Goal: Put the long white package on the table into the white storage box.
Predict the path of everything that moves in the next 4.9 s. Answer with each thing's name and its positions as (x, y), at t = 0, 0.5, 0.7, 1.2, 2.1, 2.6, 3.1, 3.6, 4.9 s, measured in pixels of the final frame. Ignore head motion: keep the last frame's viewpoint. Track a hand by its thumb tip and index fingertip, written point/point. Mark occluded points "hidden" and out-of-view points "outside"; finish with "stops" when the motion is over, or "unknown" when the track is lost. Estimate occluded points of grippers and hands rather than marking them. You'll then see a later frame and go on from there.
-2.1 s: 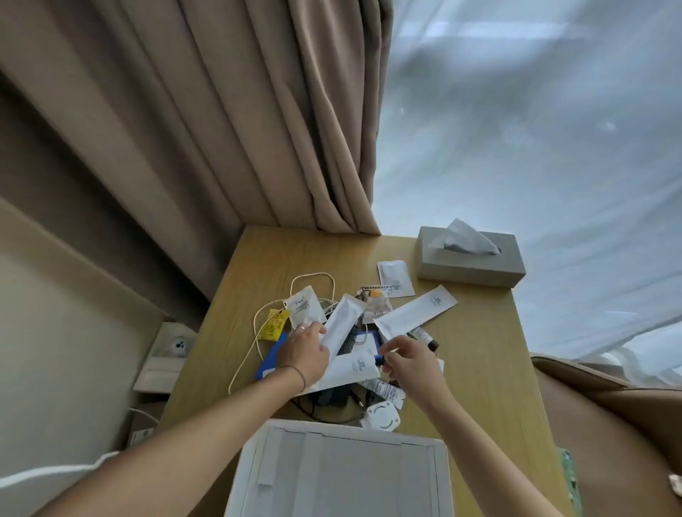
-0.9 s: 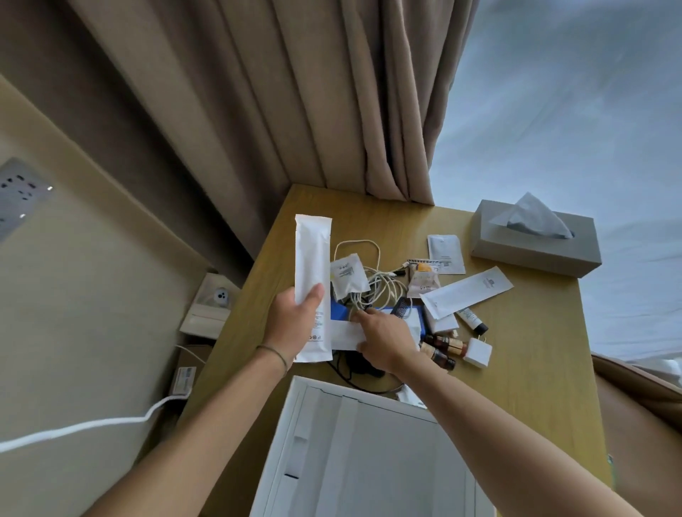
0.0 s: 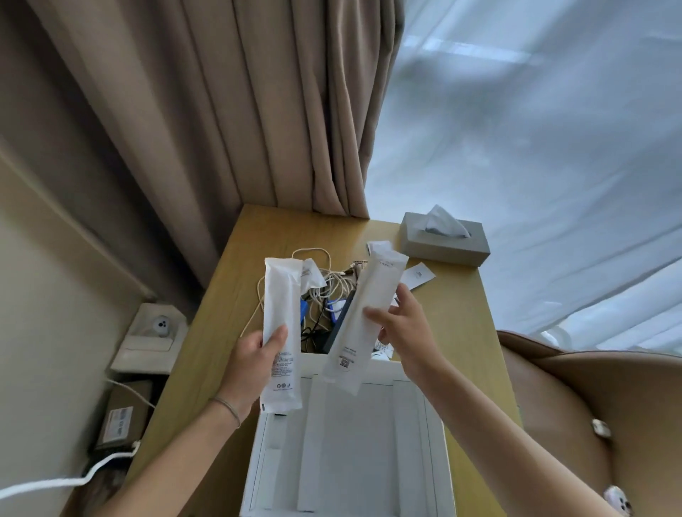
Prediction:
long white package: (282, 333) (271, 382) (266, 392) (263, 395) (367, 449) (382, 451) (381, 450) (381, 485) (381, 485)
long white package: (364, 318) (352, 408) (348, 428) (341, 438) (329, 437) stops
long white package: (416, 277) (416, 277) (416, 277) (416, 277) (416, 277) (416, 277) (416, 277) (416, 277) (406, 264)
left hand: (285, 327)/(290, 342) (279, 380)/(281, 381) (274, 388)/(277, 389) (271, 391)/(276, 391) (370, 446)/(370, 442) (374, 449)/(377, 445) (375, 453)/(366, 449) (400, 378)/(398, 380) (318, 286)/(325, 281)
right hand: (365, 310)/(377, 283) (340, 418)/(340, 404) (335, 436)/(340, 422) (328, 435)/(342, 443) (398, 410)/(391, 418) (403, 415)/(393, 418) (401, 414)/(393, 419) (407, 348)/(401, 353) (407, 274)/(401, 275)

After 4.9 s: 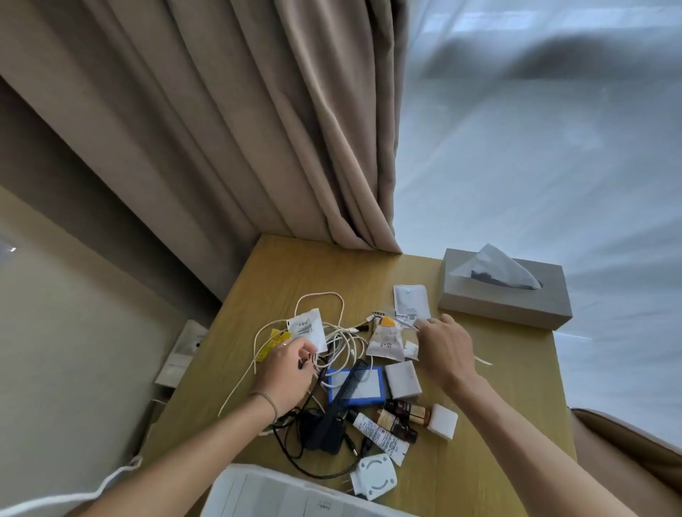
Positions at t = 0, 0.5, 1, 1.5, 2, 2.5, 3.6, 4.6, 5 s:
long white package: (432, 333) (410, 336) (402, 360) (375, 404) outside outside outside stops
small white sachet: (308, 329) (315, 328) (307, 341) (295, 362) (277, 484) outside outside outside outside
left hand: (306, 359)/(316, 353) (303, 359)/(322, 311) (290, 332)/(310, 307) (283, 365)/(292, 350) (266, 478)/(262, 463) outside/(253, 483) outside/(265, 500) outside/(291, 505) (328, 433)/(343, 416)
right hand: (432, 346)/(423, 349) (405, 328)/(401, 322) (397, 347)/(392, 343) (365, 400)/(367, 385) outside outside outside outside (391, 452)/(386, 466)

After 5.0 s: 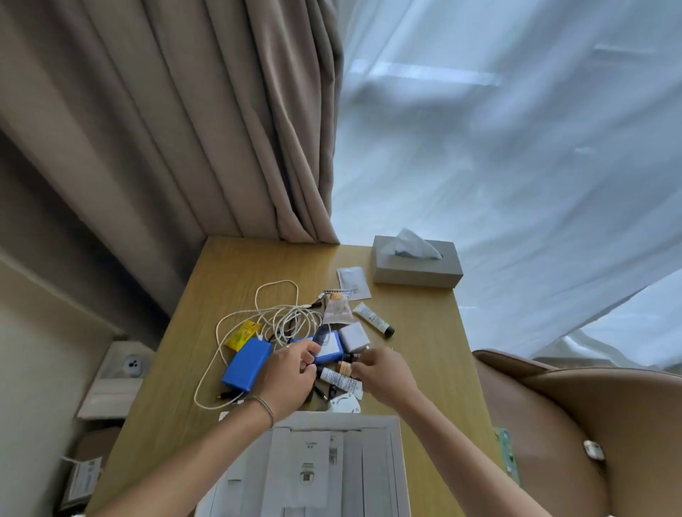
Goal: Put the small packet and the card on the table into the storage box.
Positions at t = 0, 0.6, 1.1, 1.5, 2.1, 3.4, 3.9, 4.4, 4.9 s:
flat white card packet: (354, 282) (354, 282) (354, 282) (349, 274) (336, 272) (340, 453) outside outside outside
snack packet with orange print: (337, 306) (337, 306) (343, 301) (326, 293) (306, 305) (280, 437) (251, 462) (285, 481) outside
left hand: (310, 364)/(320, 350) (332, 299)/(329, 287) (352, 296)/(331, 278) (334, 287)/(316, 275) (309, 279)/(295, 285) (288, 428)/(278, 398) (256, 455)/(250, 422) (287, 476)/(278, 453) outside/(340, 496)
right hand: (358, 367)/(355, 378) (375, 286)/(369, 290) (375, 287)/(370, 288) (347, 282)/(350, 272) (342, 279)/(340, 275) (339, 452)/(341, 430) outside/(309, 503) (337, 457)/(332, 462) (364, 453)/(352, 451)

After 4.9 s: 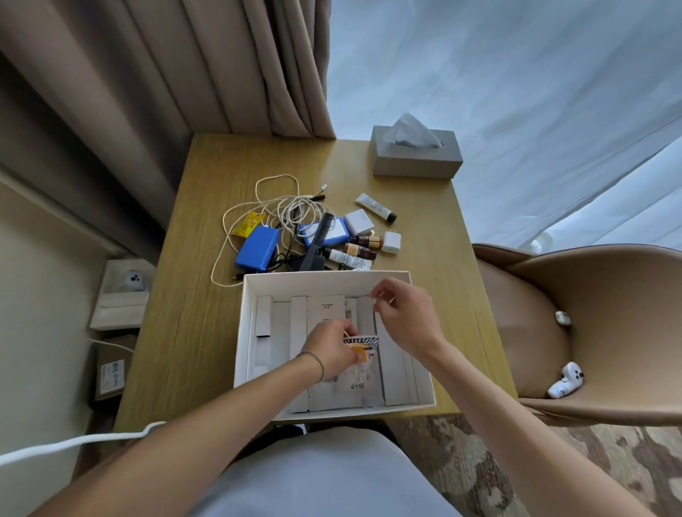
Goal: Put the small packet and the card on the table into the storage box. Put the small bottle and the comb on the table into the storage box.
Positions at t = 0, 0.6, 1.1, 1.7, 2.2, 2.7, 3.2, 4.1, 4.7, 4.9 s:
round white plug adapter: (356, 273) (356, 273) (356, 273) (349, 277) (375, 241) (406, 230) (402, 241) (350, 242) (281, 369) (282, 380)
white tube with black cap: (348, 260) (348, 260) (348, 260) (348, 260) (348, 260) (358, 276) (359, 262) (318, 194) (237, 246) (234, 255)
left hand: (362, 358)/(359, 342) (368, 346)/(366, 331) (332, 258)/(341, 250) (323, 251)/(330, 248) (344, 244)/(351, 247) (350, 265)/(360, 261) (343, 254)/(352, 252) (318, 197)/(312, 216) (237, 249)/(243, 259) (233, 254)/(241, 261)
right hand: (382, 300)/(371, 299) (390, 290)/(380, 290) (365, 242)/(355, 243) (357, 276)/(353, 269) (372, 252)/(378, 254) (404, 227)/(404, 251) (397, 248)/(395, 240) (341, 246)/(353, 257) (276, 369)/(295, 373) (275, 378)/(294, 381)

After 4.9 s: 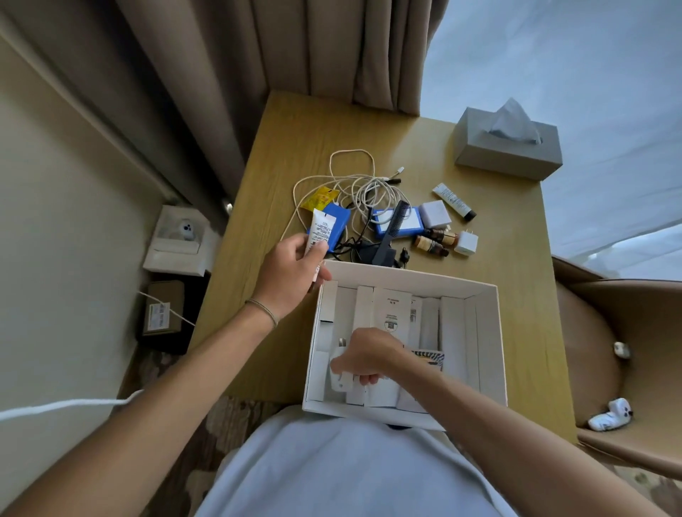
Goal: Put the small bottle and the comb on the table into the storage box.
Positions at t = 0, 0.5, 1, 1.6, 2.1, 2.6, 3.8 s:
flat white card packet: (383, 391) (383, 391) (382, 387) (383, 386) (389, 377) stops
round white plug adapter: (341, 370) (336, 387) stops
white tube with black cap: (319, 239) (347, 270) (378, 311) hidden hidden (378, 321) (378, 321)
small brown bottle: (441, 237) (441, 237) (441, 237) (441, 237) (441, 237) (441, 237) (454, 227)
left hand: (322, 241)/(327, 248) (354, 262)/(351, 259) (367, 317)/(377, 290) (355, 307)/(357, 280) (364, 314)/(367, 284) (433, 269)/(434, 259) (426, 246)/(434, 242)
right hand: (335, 367)/(354, 373) (320, 381)/(355, 387) (366, 360)/(376, 377) (376, 356)/(378, 370) (389, 337)/(390, 349) (473, 250)/(467, 260) (455, 235)/(464, 242)

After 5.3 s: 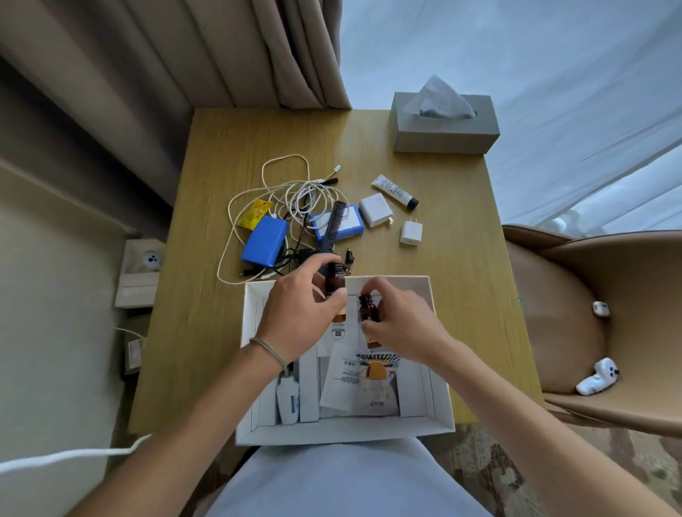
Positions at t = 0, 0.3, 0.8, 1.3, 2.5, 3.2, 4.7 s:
small brown bottle: (336, 290) (338, 325) (353, 329) (375, 328) (370, 338) stops
small brown bottle: (370, 319) (366, 316) hidden hidden (385, 339) stops
black comb: (332, 228) (332, 228) (332, 228) (332, 228) (330, 230) (329, 206) (285, 249)
small white cube charger: (411, 232) (411, 232) (411, 232) (411, 232) hidden (412, 231) (325, 297)
left hand: (341, 288)/(341, 260) (346, 322)/(346, 295) (364, 326)/(358, 304) (379, 333)/(375, 322) (326, 229)/(326, 223) (342, 215)/(334, 224) (267, 266)/(259, 295)
right hand: (363, 323)/(362, 297) (364, 320)/(367, 298) (383, 324)/(380, 317) (387, 303)/(387, 299) (398, 216)/(391, 216) (418, 229)/(423, 210) (318, 316)/(315, 299)

